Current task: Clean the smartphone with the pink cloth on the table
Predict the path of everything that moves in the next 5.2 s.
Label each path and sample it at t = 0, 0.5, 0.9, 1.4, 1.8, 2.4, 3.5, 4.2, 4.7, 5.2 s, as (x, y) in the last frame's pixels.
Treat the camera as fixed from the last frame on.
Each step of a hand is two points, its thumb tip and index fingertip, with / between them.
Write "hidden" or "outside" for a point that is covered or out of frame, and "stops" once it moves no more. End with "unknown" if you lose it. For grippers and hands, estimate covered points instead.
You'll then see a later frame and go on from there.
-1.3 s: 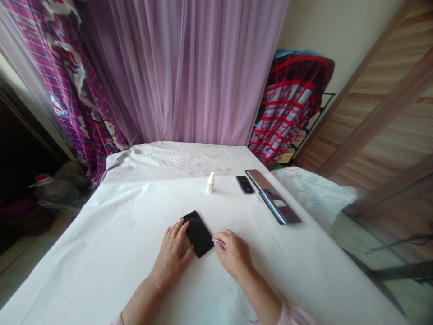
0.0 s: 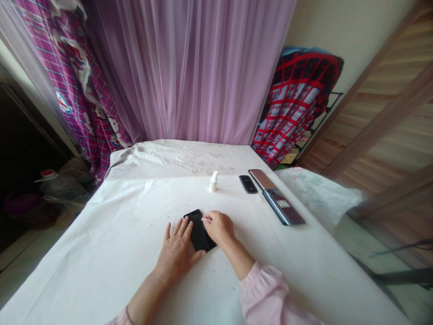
small pink cloth: (206, 219) (202, 212) (200, 208) (204, 212) (212, 229) (205, 222) (208, 226) (204, 220) (205, 221) (219, 235)
left hand: (201, 250)/(194, 223) (202, 251)/(194, 223) (202, 251)/(193, 223) (207, 262)/(194, 225) (200, 252)/(195, 225) (194, 245)/(197, 225) (193, 245)/(197, 226) (194, 246)/(198, 226) (195, 249)/(198, 228) (187, 243)/(184, 219)
right hand: (206, 220)/(203, 220) (202, 212)/(200, 213) (199, 209)/(196, 209) (204, 214)/(201, 215) (212, 229)/(209, 231) (204, 222)/(201, 223) (208, 226)/(205, 226) (204, 221)/(202, 221) (205, 222)/(201, 222) (219, 235)/(215, 236)

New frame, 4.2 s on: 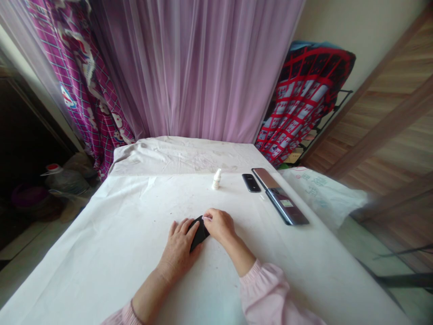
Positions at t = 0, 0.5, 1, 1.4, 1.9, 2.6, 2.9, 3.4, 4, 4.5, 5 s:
small pink cloth: (207, 218) (208, 218) (221, 233) (215, 233) (204, 221) (194, 210) (195, 210) (212, 223) (226, 229) (220, 228) (220, 224)
left hand: (196, 242)/(200, 223) (198, 246)/(201, 225) (189, 239)/(186, 216) (199, 243)/(189, 215) (199, 244)/(186, 212) (199, 244)/(187, 211) (200, 246)/(188, 212) (197, 258)/(197, 227) (197, 241)/(192, 219) (201, 250)/(193, 224) (199, 250)/(196, 226)
right hand: (207, 219)/(204, 219) (208, 219)/(204, 219) (221, 232)/(218, 233) (214, 233)/(210, 233) (203, 221)/(200, 223) (192, 210)/(191, 211) (193, 211)/(191, 211) (209, 222)/(207, 224) (221, 215)/(220, 214) (216, 216)/(216, 219) (218, 222)/(216, 223)

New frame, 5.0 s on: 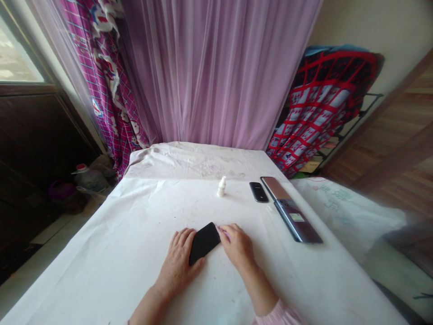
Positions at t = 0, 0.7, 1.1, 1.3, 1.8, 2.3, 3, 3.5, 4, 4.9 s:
small pink cloth: (223, 232) (222, 234) (219, 229) (220, 233) (224, 239) (224, 240) (225, 232) (225, 245) (208, 231) (226, 236)
left hand: (199, 256)/(198, 232) (200, 258)/(199, 233) (202, 258)/(200, 233) (201, 259)/(200, 233) (200, 257)/(198, 232) (201, 259)/(199, 232) (197, 259)/(204, 232) (192, 245)/(189, 227) (198, 247)/(192, 225) (194, 253)/(200, 224)
right hand: (221, 230)/(218, 231) (223, 234)/(217, 233) (218, 228)/(216, 229) (215, 224)/(213, 226) (221, 233)/(219, 236) (221, 233)/(219, 237) (223, 231)/(220, 232) (224, 243)/(220, 246) (206, 231)/(203, 233) (218, 220)/(218, 218)

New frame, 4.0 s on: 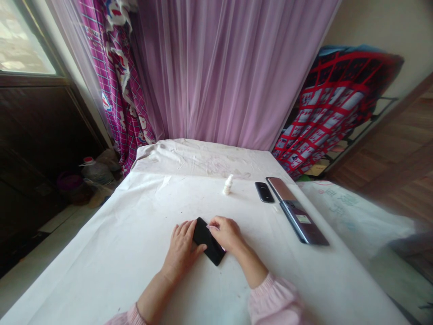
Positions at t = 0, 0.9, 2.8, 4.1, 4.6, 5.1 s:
black smartphone: (208, 241) (210, 241) hidden hidden hidden (209, 229)
small pink cloth: (213, 227) (232, 233) (214, 228) (223, 219) stops
right hand: (211, 227)/(208, 229) (225, 217)/(224, 216) (216, 228)/(212, 229) (225, 219)/(220, 219) unknown

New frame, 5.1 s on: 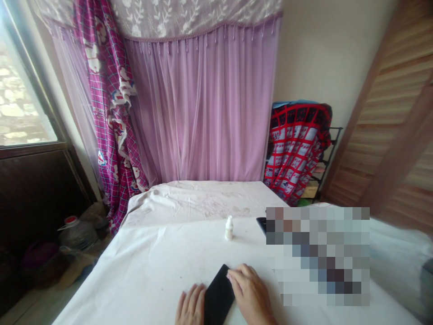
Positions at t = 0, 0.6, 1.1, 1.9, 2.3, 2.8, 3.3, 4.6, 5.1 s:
black smartphone: (219, 296) (215, 300) (216, 302) (215, 304) (214, 305) (216, 306) (218, 303) stops
small pink cloth: (229, 275) (218, 296) (221, 283) (217, 280) (209, 289) (221, 274) (225, 269) (228, 272) (228, 278)
left hand: (199, 309)/(207, 290) outside/(206, 291) outside/(207, 291) outside/(208, 291) outside/(208, 292) outside/(207, 292) outside/(208, 291) outside/(209, 293) outside/(208, 293)
right hand: (233, 274)/(227, 278) (222, 293)/(218, 302) (226, 281)/(219, 284) (221, 280)/(216, 286) (213, 287)/(209, 296) (224, 275)/(217, 278) (227, 270)/(221, 272) (230, 269)/(225, 271) (231, 277)/(226, 278)

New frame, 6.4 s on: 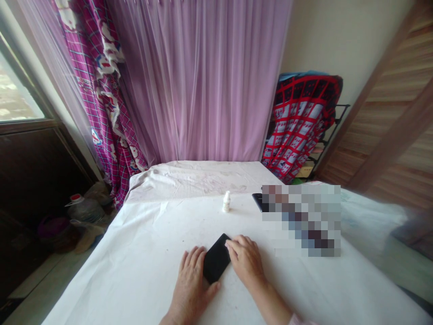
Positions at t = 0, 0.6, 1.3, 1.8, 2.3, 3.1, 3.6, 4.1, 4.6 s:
black smartphone: (217, 258) (217, 259) (219, 259) (218, 258) (221, 262) (229, 266) (225, 252) (227, 261) (226, 262)
small pink cloth: (227, 245) (225, 252) (232, 246) (228, 257) (244, 238) (249, 236) (247, 237) (236, 241) (229, 247)
left hand: (216, 282)/(208, 252) (216, 281)/(207, 252) (218, 282)/(208, 253) (217, 282)/(207, 253) (219, 294)/(210, 261) (222, 250)/(239, 251) (217, 267)/(213, 246) (223, 283)/(213, 258) (221, 282)/(215, 257)
right hand: (230, 244)/(225, 245) (228, 251)/(223, 252) (235, 247)/(230, 248) (231, 257)/(226, 259) (247, 240)/(241, 237) (252, 238)/(245, 234) (251, 238)/(245, 236) (239, 241)/(234, 238) (232, 246)/(228, 248)

